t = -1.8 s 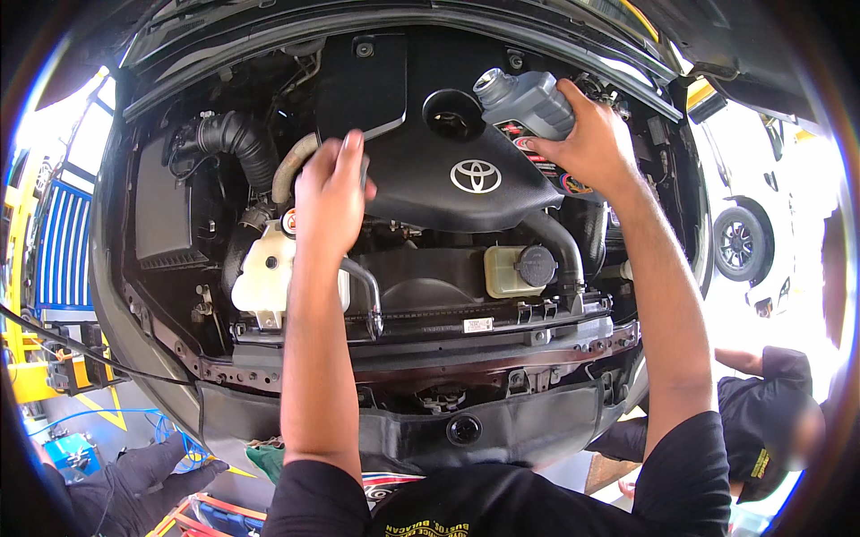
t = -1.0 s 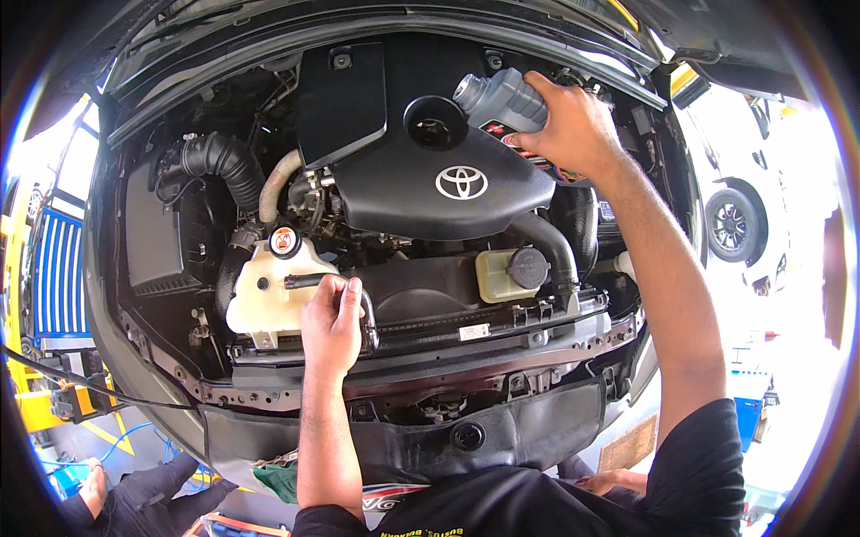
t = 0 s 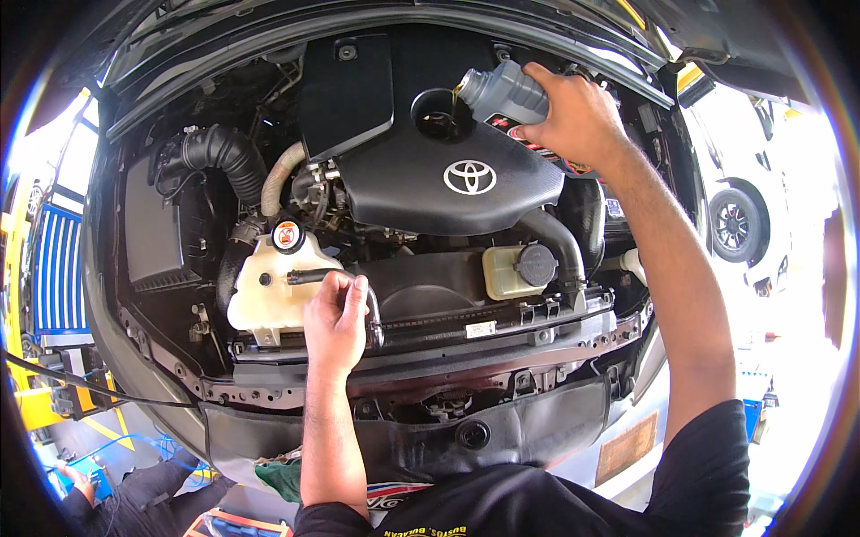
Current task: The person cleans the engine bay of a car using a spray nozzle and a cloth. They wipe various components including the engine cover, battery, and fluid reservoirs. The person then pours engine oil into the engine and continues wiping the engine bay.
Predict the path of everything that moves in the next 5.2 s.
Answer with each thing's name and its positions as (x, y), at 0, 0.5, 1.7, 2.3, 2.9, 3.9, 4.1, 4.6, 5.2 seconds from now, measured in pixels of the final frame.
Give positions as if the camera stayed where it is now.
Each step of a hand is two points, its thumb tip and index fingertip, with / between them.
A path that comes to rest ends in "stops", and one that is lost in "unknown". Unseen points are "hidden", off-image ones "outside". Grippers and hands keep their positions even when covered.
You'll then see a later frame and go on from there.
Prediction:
right hand: (528, 130)/(525, 68) (524, 126)/(519, 65) (528, 124)/(518, 69) (535, 124)/(520, 68) (534, 122)/(522, 67) (537, 124)/(521, 71) (540, 120)/(522, 66) (543, 115)/(524, 61) (540, 113)/(519, 58)

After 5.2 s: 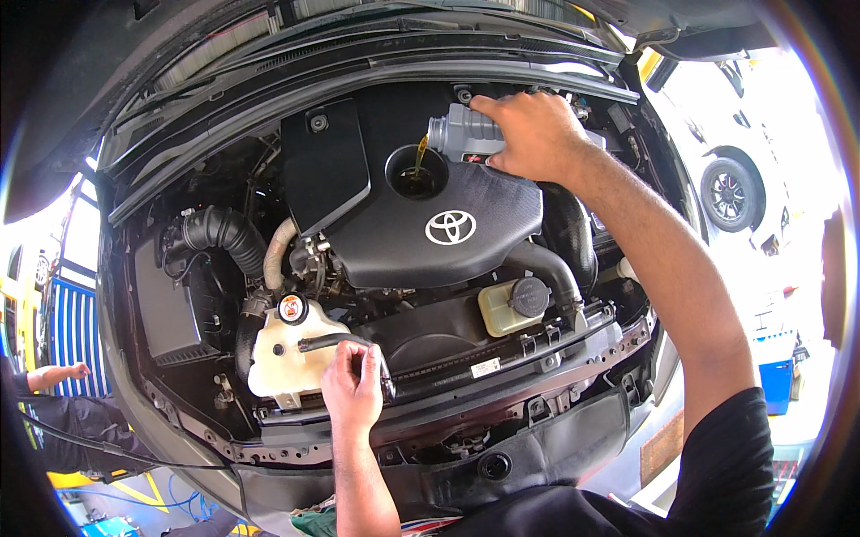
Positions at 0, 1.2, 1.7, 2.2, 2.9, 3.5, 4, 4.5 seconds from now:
grey engine oil bottle: (486, 136) (474, 138) (474, 135) (478, 131) (554, 238) (592, 483) (574, 489) (572, 484)
grey bottle cap: hidden hidden hidden hidden (390, 247) (553, 479) (537, 496) (530, 491)
left hand: (372, 348)/(366, 361) (374, 347)/(367, 362) (372, 346)/(368, 362) (373, 347)/(367, 361) (437, 324)/(392, 260) (574, 535)/(608, 506) outside/(581, 506) outside/(562, 510)
right hand: (505, 151)/(474, 100) (486, 154)/(465, 100) (485, 158)/(470, 98) (484, 156)/(474, 92) (546, 308)/(598, 229) (606, 509)/(625, 482) (602, 504)/(608, 483) (596, 497)/(590, 481)

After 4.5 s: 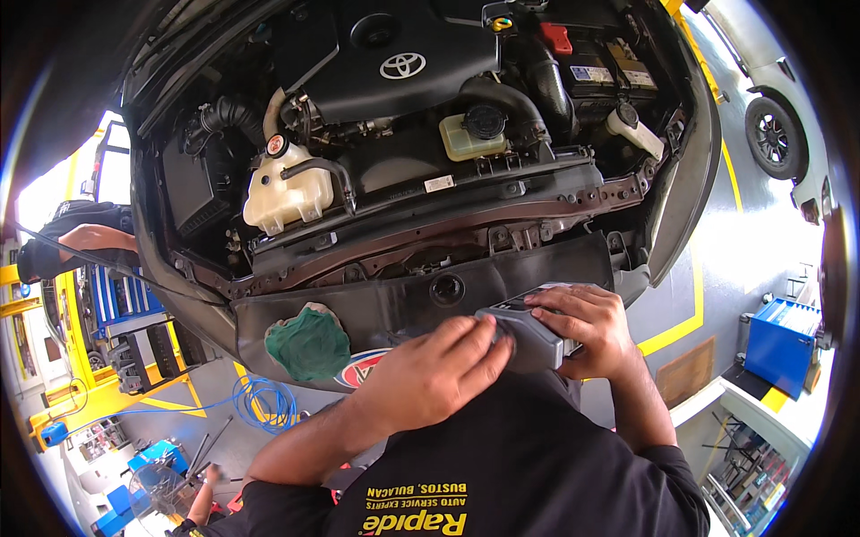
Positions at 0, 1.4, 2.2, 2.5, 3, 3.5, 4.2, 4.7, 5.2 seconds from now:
grey engine oil bottle: (535, 336) (555, 310) (557, 307) (549, 303) (540, 286) stops
grey bottle cap: (494, 341) (585, 351) (572, 337) (561, 326) (555, 304) stops
green cloth: (308, 344) (385, 56) (369, 54) (386, 50) (388, 57) (406, 80) (429, 64) (398, 50) (229, 206)
oil dipstick with yellow handle: (501, 23) (501, 23) (501, 23) (501, 23) (501, 23) outside hidden hidden (630, 65)
left hand: (482, 381)/(495, 340) (384, 49)/(385, 43) (384, 41)/(385, 41) (378, 36)/(375, 37) (387, 44)/(376, 51) (360, 74)/(390, 57) (392, 54)/(413, 45) (354, 58)/(370, 33) (216, 217)/(220, 175)
right hand: (554, 353)/(537, 316) (621, 308)/(649, 244) (576, 365)/(593, 288) (539, 327)/(571, 269) (624, 274)/(631, 218) (493, 25)/(502, 25) unknown

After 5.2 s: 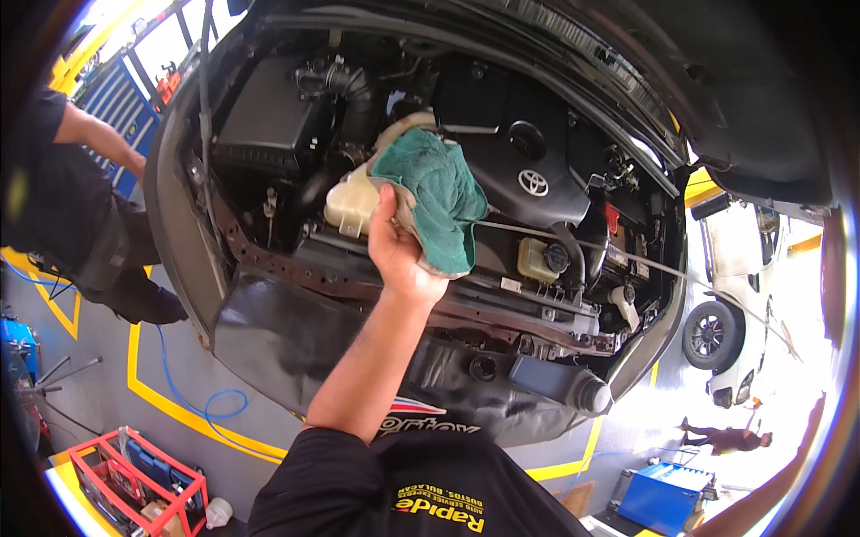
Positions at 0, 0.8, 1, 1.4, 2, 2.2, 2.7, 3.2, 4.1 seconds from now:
green cloth: (433, 196) (408, 227) (419, 233) (419, 236) (388, 117) (470, 127) (490, 95) (652, 203) (595, 239)
oil dipstick with yellow handle: (652, 263) (655, 278) (662, 345) (661, 339) (581, 273) (594, 321) (632, 409) (696, 357) (668, 329)
left hand: (378, 184)/(415, 154) (339, 212)/(383, 163) (348, 217)/(392, 169) (345, 224)/(394, 170) (331, 114)/(368, 81) (425, 103)/(458, 93) (499, 71)/(510, 75) (678, 176)/(692, 146) (623, 252)/(618, 247)

